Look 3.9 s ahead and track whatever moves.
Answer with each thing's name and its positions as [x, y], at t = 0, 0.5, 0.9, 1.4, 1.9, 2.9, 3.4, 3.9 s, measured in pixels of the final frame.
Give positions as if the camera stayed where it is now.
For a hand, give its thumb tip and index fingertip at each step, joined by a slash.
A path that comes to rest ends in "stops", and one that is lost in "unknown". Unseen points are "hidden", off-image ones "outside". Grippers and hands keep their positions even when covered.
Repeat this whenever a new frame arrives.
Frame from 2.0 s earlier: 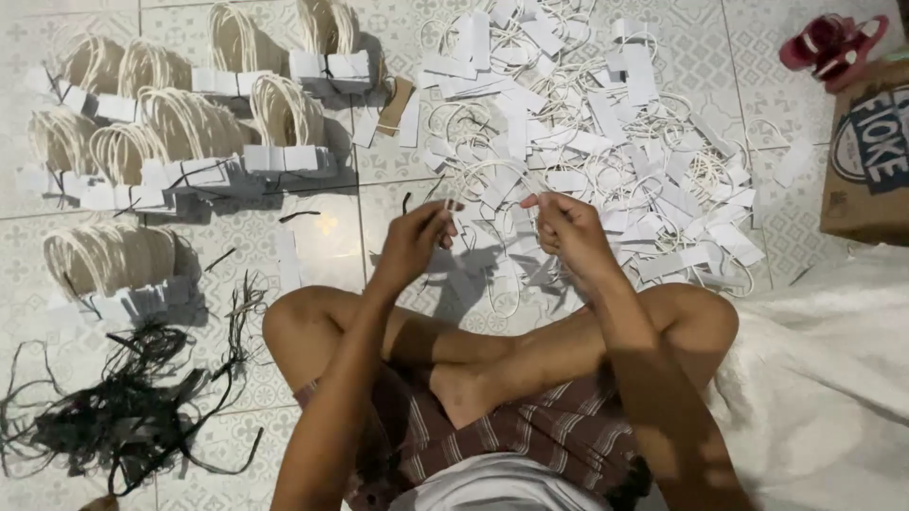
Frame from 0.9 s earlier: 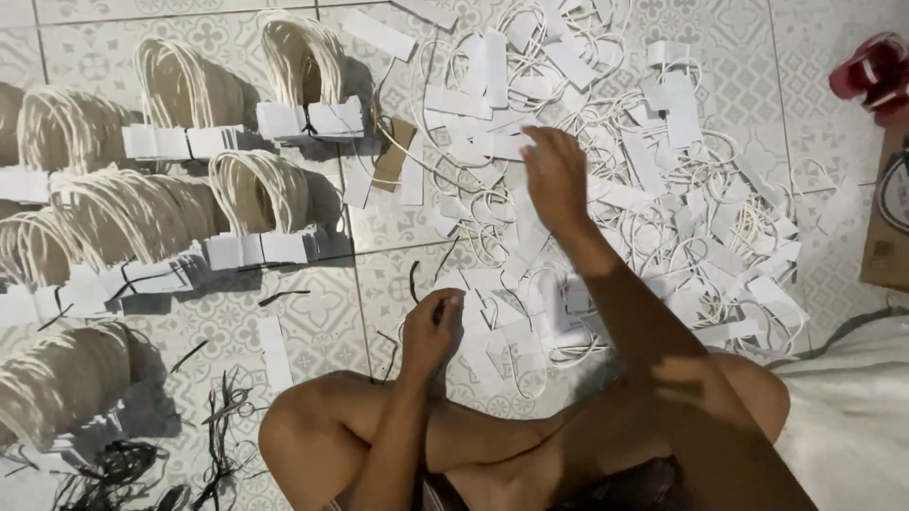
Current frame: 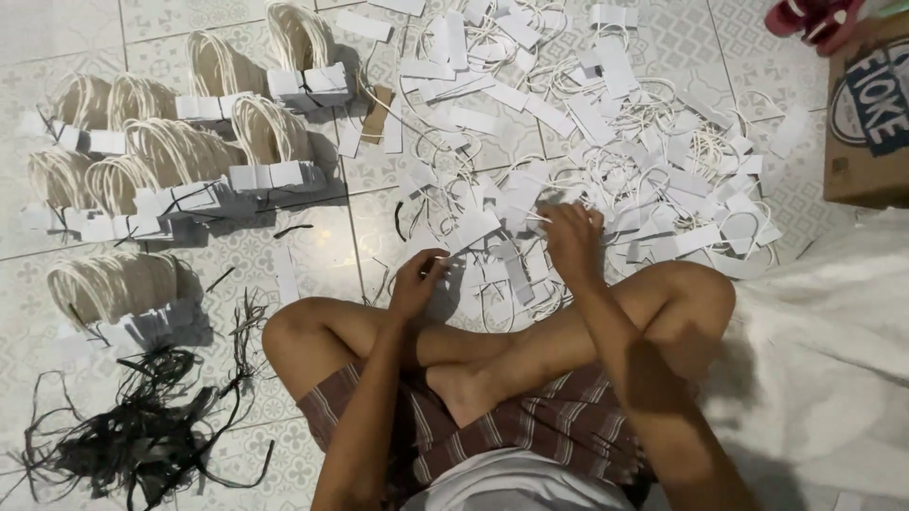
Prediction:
bunch of white paper bag handles: hidden [454, 276] [444, 288] [454, 287] [457, 304] [429, 290] [424, 290] [432, 289]
left hand: [445, 261]/[448, 256] [452, 269]/[451, 249] [432, 273]/[425, 243] [446, 271]/[440, 245] [447, 279]/[454, 287] [401, 252]/[418, 270] [375, 259]/[405, 273] [388, 257]/[417, 268]
right hand: [543, 223]/[539, 213] [476, 286]/[467, 283] [482, 271]/[493, 238] [489, 271]/[492, 261] [488, 272]/[484, 275] [500, 256]/[495, 263] [504, 289]/[504, 250] [509, 257]/[527, 218]

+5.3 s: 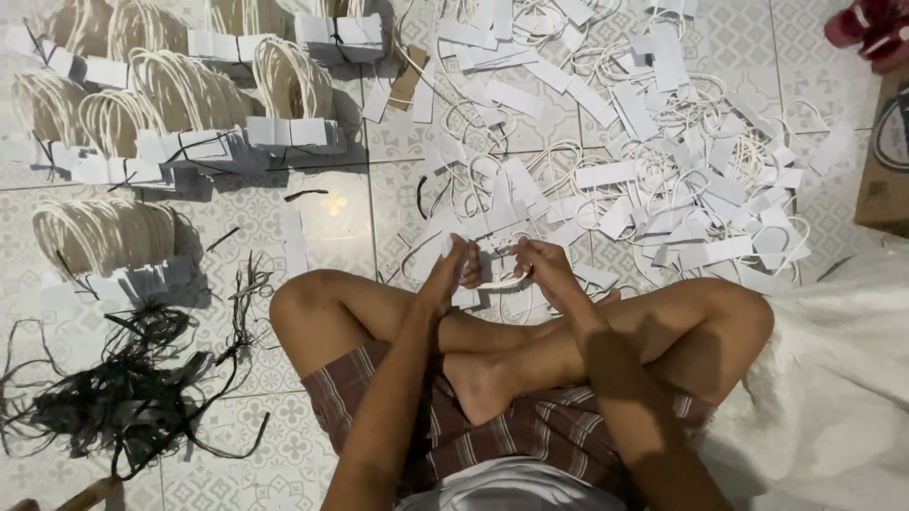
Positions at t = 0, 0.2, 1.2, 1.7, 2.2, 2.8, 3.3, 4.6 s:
bunch of white paper bag handles: [477, 270] [476, 271] [477, 295] [496, 307] [455, 210] [432, 190] [423, 184] [428, 213]
white paper bag handle: hidden hidden hidden hidden hidden hidden [501, 210] [506, 233]
left hand: [451, 227]/[477, 253] [433, 222]/[477, 245] [447, 241]/[469, 288] [432, 248]/[490, 282] [447, 166]/[461, 181] [421, 166]/[428, 180] [417, 161]/[423, 177] [428, 188]/[431, 202]
right hand: [518, 240]/[512, 250] [510, 246]/[511, 238] [517, 260]/[511, 254] [541, 259]/[536, 246] [567, 210]/[568, 195] [517, 225]/[509, 199] [516, 222]/[516, 217] [519, 224]/[517, 220]

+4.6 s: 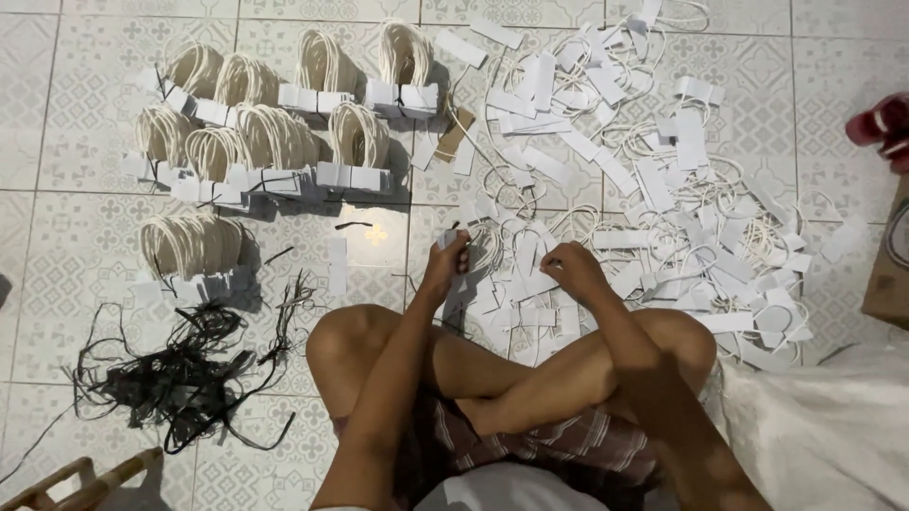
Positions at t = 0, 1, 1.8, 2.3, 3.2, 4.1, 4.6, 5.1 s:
bunch of white paper bag handles: [463, 253] [483, 283] [482, 319] [437, 277] [471, 274] [463, 268] [461, 267] [470, 285]
white paper bag handle: [533, 278] [497, 291] hidden hidden hidden hidden hidden hidden
white paper bag handle: hidden hidden hidden hidden [500, 275] [500, 284] [502, 284] [484, 294]
left hand: [465, 231]/[467, 243] [493, 260]/[502, 245] [479, 284]/[489, 296] [416, 244]/[427, 255] [496, 281]/[485, 268] [475, 268]/[471, 268] [475, 268]/[474, 267] [462, 254]/[478, 257]
right hand: [545, 271]/[544, 267] [512, 304]/[513, 283] [518, 316]/[531, 327] [533, 316]/[496, 297] [506, 291]/[519, 285] [519, 284]/[517, 278] [519, 281]/[531, 264] [512, 278]/[518, 272]

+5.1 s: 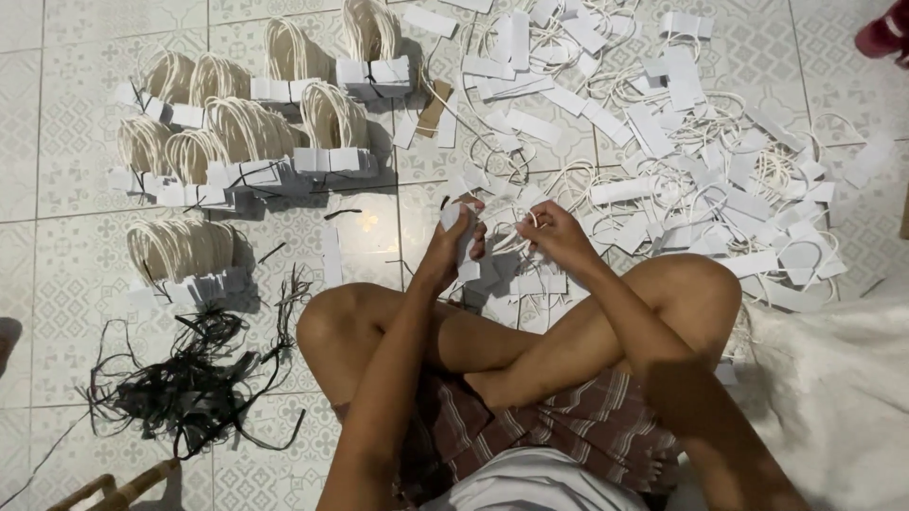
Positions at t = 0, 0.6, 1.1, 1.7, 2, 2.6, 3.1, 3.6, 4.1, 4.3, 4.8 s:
bunch of white paper bag handles: [477, 237] [494, 247] [480, 240] [446, 226] [448, 229] [456, 226] [495, 220] [500, 212] [457, 235] [457, 238] [439, 242]
thin black tie strand: hidden hidden hidden hidden [539, 237] [558, 175] [442, 144] [351, 237] [354, 251] stops
left hand: [464, 202]/[482, 205] [492, 222]/[500, 232] [477, 210]/[480, 232] [428, 195]/[437, 221] [429, 195]/[438, 221] [440, 192]/[451, 212] [500, 214]/[507, 220] [445, 211]/[447, 216] [444, 207]/[457, 225] [434, 208]/[448, 226] [415, 210]/[428, 235]
right hand: [520, 227]/[526, 221] [527, 240]/[529, 250] [520, 248]/[529, 251] [532, 262]/[537, 271] [542, 224]/[538, 220] [565, 150]/[565, 140] [399, 128]/[386, 122] [329, 228]/[329, 226] [491, 192]/[487, 187] [548, 256]/[542, 251] [531, 264]/[529, 264]

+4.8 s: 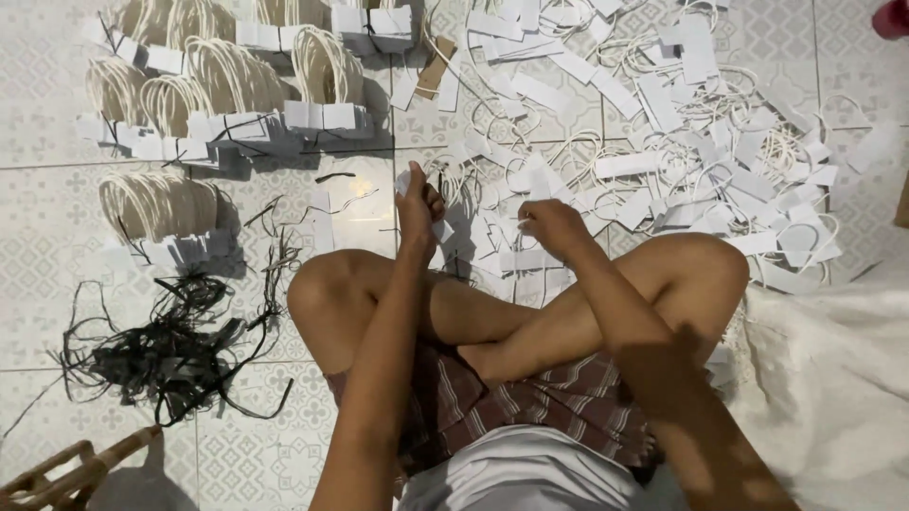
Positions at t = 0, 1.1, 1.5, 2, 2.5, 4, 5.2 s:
bunch of white paper bag handles: [433, 199] [473, 213] [480, 223] [480, 224] [436, 189] [484, 212] [448, 180]
left hand: [408, 162]/[421, 191] [470, 182]/[479, 185] [484, 191]/[487, 207] [479, 191]/[484, 208] [400, 159]/[416, 169] [478, 201]/[489, 189] [422, 155]/[435, 160]
right hand: [526, 226]/[524, 225] [531, 191]/[538, 197] [507, 230]/[512, 201] [514, 225]/[503, 213] [501, 252]/[501, 226] [508, 207]/[520, 178] [512, 234]/[524, 242]

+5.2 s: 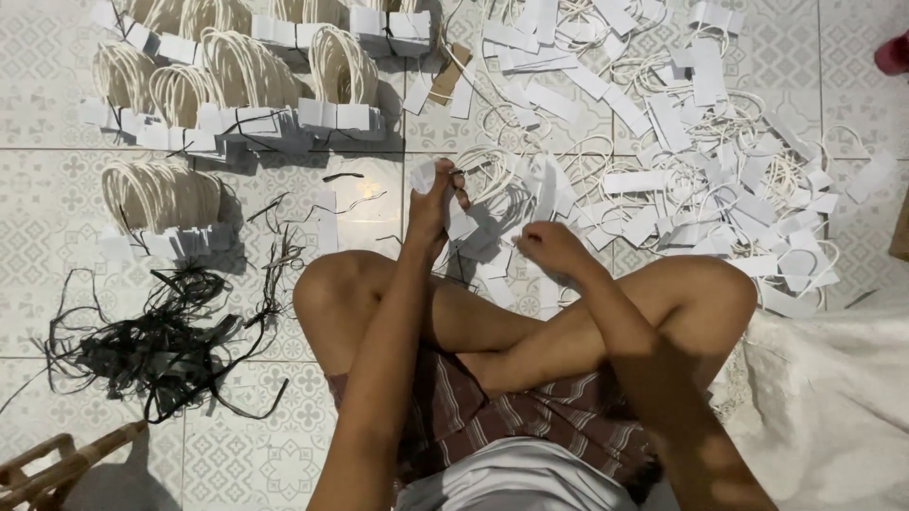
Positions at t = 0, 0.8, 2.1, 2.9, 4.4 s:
bunch of white paper bag handles: [463, 187] [501, 219] [416, 183] [428, 185] [474, 225]
left hand: [440, 160]/[451, 166] [500, 190]/[508, 187] [363, 162]/[403, 169] [405, 156]/[421, 179] [501, 220]/[489, 216]
right hand: [520, 244]/[530, 253] [550, 200]/[546, 221] [497, 251]/[491, 242] [534, 203]/[534, 199] [554, 224]/[555, 217]

